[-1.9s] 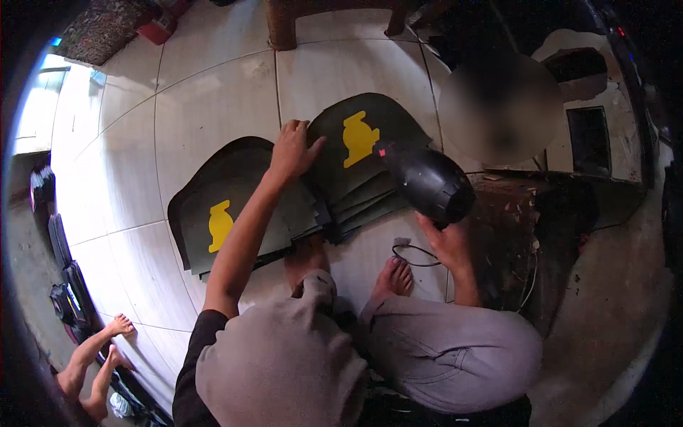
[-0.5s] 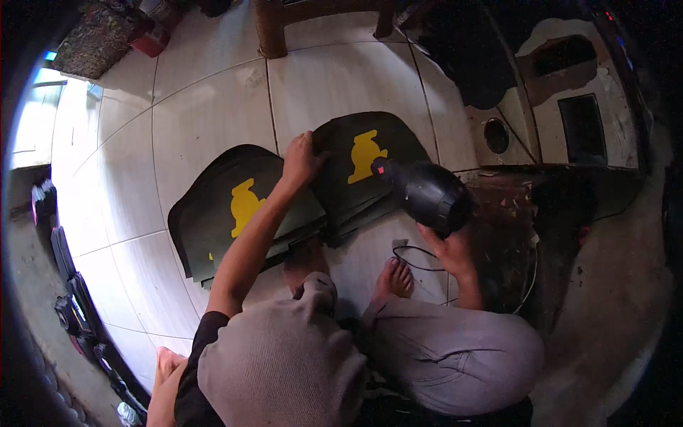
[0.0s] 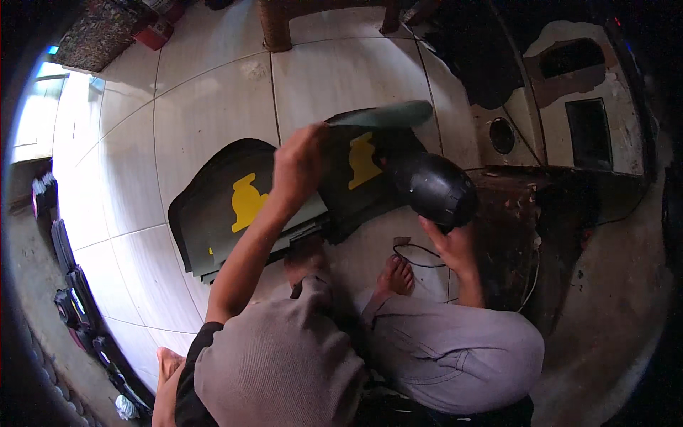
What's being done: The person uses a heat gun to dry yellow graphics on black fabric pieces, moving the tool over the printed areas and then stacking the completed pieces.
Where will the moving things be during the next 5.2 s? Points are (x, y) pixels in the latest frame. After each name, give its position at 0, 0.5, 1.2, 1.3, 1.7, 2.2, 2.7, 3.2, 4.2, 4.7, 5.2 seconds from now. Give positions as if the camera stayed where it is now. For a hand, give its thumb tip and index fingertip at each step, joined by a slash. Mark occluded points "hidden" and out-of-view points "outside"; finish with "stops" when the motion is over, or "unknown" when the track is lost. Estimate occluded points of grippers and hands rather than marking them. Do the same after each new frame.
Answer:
black heat gun: (434, 188) (421, 198) (433, 191) (432, 187) (435, 187) (424, 190) (417, 206) (421, 206) (428, 199) stops
dark green fabric piece with yellow print: (368, 128) (245, 205) (244, 210) (244, 210) (244, 210) hidden hidden hidden hidden hidden hidden
dark green fabric piece with yellow print: (364, 163) (364, 163) (364, 163) (366, 160) (360, 165) (241, 212) (240, 211) (240, 211) hidden hidden hidden
dark green fabric piece with yellow print: hidden hidden hidden hidden hidden (366, 175) (366, 175) (368, 176) (270, 178) (242, 204) (242, 204)
left hand: (310, 136)/(317, 121) (193, 201)/(191, 197) (329, 156)/(322, 143) (333, 156)/(326, 146) (339, 151)/(335, 146) (201, 195)/(199, 189) (339, 176)/(329, 153) (337, 164)/(328, 149) (214, 155)/(214, 162) (310, 181)/(298, 157) (347, 187)/(326, 142)
right hand: (421, 222)/(427, 203) (417, 232)/(420, 217) (423, 223)/(426, 213) (423, 220)/(425, 209) (423, 220)/(426, 206) (418, 226)/(421, 212) (416, 241)/(422, 229) (420, 238)/(425, 230) (422, 235)/(428, 219) (429, 236)/(435, 227) (430, 235)/(440, 223)

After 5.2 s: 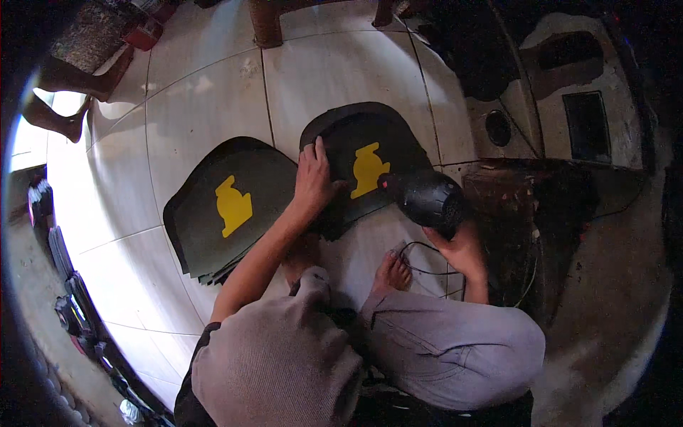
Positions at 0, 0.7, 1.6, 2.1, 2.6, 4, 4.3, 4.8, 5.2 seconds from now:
black heat gun: (427, 197) (431, 194) (423, 198) (428, 205) (429, 185) (423, 198) (440, 192) (419, 187) (415, 191)
dark green fabric piece with yellow print: (368, 171) (351, 168) (239, 207) (239, 207) hidden hidden hidden hidden hidden
dark gray fabric piece with yellow print: hidden hidden (365, 167) (365, 172) (242, 199) (247, 200) (247, 200) hidden hidden
dark gray fabric piece with yellow print: hidden hidden hidden hidden (362, 172) (373, 165) (323, 159) (243, 199) (243, 199)
left hand: (340, 183)/(318, 138) (318, 164)/(318, 154) (343, 182)/(321, 142) (342, 173)/(338, 164) (198, 194)/(193, 187) (344, 179)/(349, 156) (276, 157)/(285, 135) (245, 192)/(225, 171) (247, 202)/(229, 181)
right hand: (426, 230)/(436, 217) (423, 227)/(431, 205) (421, 230)/(425, 216) (426, 241)/(432, 217) (418, 222)/(423, 202) (423, 233)/(426, 215) (427, 226)/(431, 209) (414, 221)/(416, 210) (411, 226)/(415, 214)

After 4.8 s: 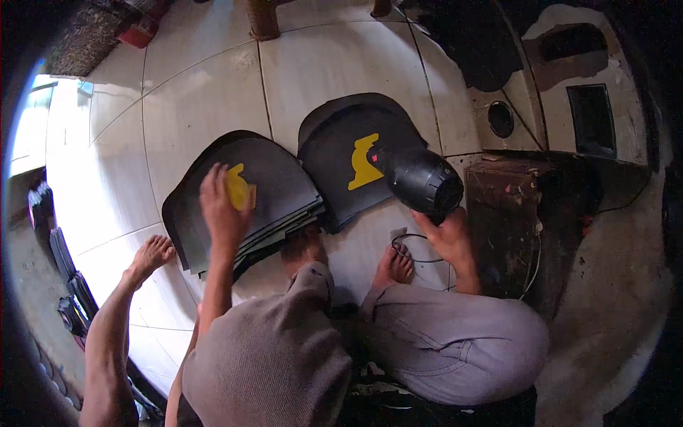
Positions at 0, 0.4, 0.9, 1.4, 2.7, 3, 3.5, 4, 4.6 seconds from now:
dark gray fabric piece with yellow print: (364, 161) (364, 161) (364, 161) (364, 161) (227, 202) stops
dark gray fabric piece with yellow print: hidden hidden hidden hidden (355, 163) (355, 163) (355, 163) (354, 161) (324, 141)
left hand: (243, 187)/(221, 167) (244, 197)/(226, 176) (247, 200)/(221, 180) (346, 175)/(319, 131) (192, 195)/(187, 197) (284, 163)/(264, 147) (336, 173)/(315, 140) (328, 161)/(311, 136) (295, 123)/(295, 118)

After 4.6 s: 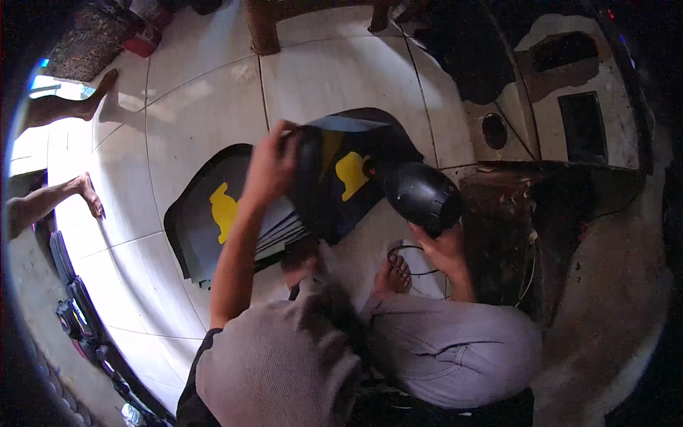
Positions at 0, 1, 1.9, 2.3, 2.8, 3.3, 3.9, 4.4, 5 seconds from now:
dark gray fabric piece with yellow print: (323, 155) (236, 204) (236, 204) (236, 204) (236, 204) hidden hidden hidden hidden
navy fabric piece with yellow print: (354, 175) (354, 175) (362, 157) (361, 156) (350, 155) (249, 195) (239, 204) stops
left hand: (297, 137)/(296, 132) (329, 167)/(311, 148) (344, 140)/(348, 125) (337, 144)/(330, 142) (328, 137)/(328, 141) (225, 196)/(205, 202) (245, 212)/(227, 186) (252, 194)/(245, 175) (332, 162)/(313, 146)

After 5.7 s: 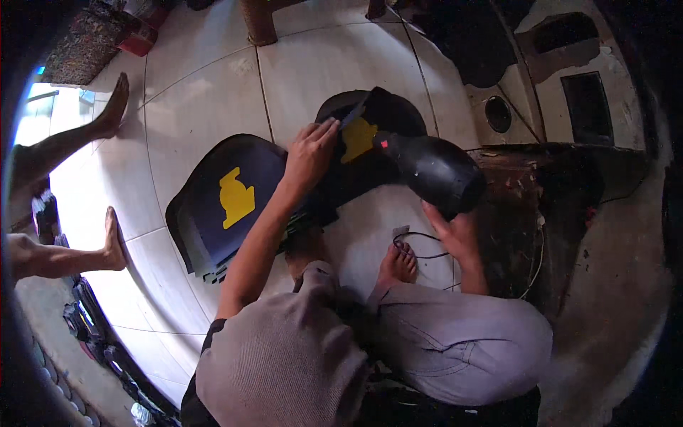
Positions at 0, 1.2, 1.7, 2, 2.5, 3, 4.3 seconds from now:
black heat gun: (439, 172) (420, 178) (430, 184) (428, 182) (434, 178) (432, 175) (426, 181)
navy fabric piece with yellow print: (346, 137) (231, 208) (231, 208) (231, 208) (231, 208) hidden hidden
navy fabric piece with yellow print: hidden (365, 147) (365, 147) (365, 147) (360, 147) (230, 201) (233, 200)
left hand: (333, 138)/(335, 125) (209, 184)/(199, 175) (342, 167)/(311, 125) (337, 165)/(309, 122) (334, 145)/(330, 143) (191, 189)/(187, 200) (324, 145)/(313, 134)
right hand: (424, 207)/(429, 192) (411, 214)/(417, 191) (417, 222)/(424, 199) (418, 218)/(423, 199) (420, 216)/(427, 195) (419, 212)/(424, 192) (418, 217)/(424, 195)

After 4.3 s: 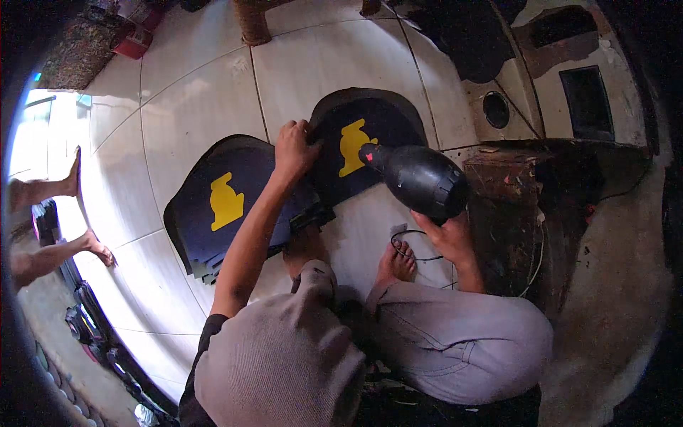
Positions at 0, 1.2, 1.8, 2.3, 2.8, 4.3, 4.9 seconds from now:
black heat gun: (422, 179) (422, 176) (421, 179) (420, 181) (427, 178) (431, 178) (434, 172)
navy fabric piece with yellow print: (355, 147) (234, 195) (228, 205) (228, 205) (228, 205) (228, 205) hidden
navy fabric piece with yellow print: hidden (360, 144) (360, 144) (360, 144) (359, 144) (357, 125) (233, 204)
left hand: (319, 144)/(307, 133) (210, 187)/(201, 185) (326, 155)/(303, 136) (327, 154)/(307, 131) (326, 154)/(313, 134) (325, 143)/(329, 126) (193, 188)/(180, 190)

